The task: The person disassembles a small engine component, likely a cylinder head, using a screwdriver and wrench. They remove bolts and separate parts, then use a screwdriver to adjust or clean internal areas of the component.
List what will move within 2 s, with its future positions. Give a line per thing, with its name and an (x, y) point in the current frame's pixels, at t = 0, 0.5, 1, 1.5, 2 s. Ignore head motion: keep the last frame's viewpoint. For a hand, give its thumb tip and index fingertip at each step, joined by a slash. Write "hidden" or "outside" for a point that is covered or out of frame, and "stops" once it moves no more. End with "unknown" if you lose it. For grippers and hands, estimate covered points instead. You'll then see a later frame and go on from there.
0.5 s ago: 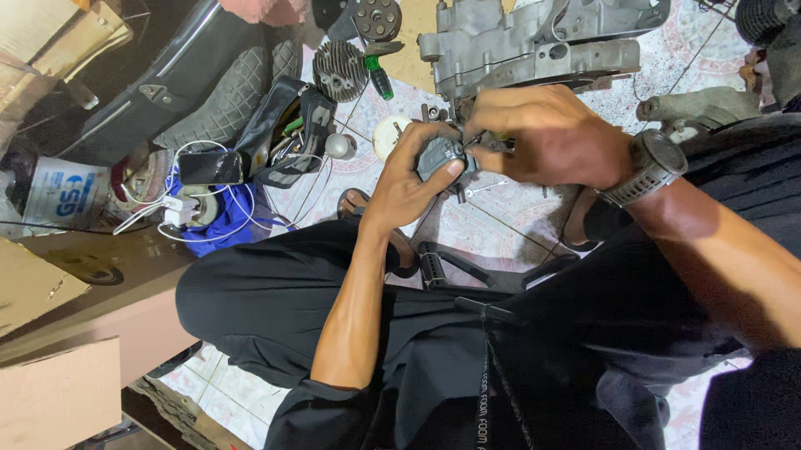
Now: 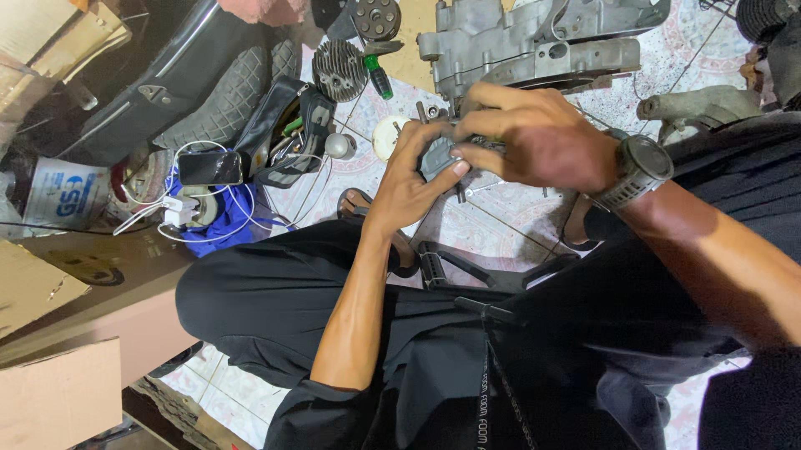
right hand: (456, 156)/(459, 138) (462, 152)/(467, 138) (476, 161)/(474, 152) (465, 162)/(471, 141) (467, 156)/(471, 142)

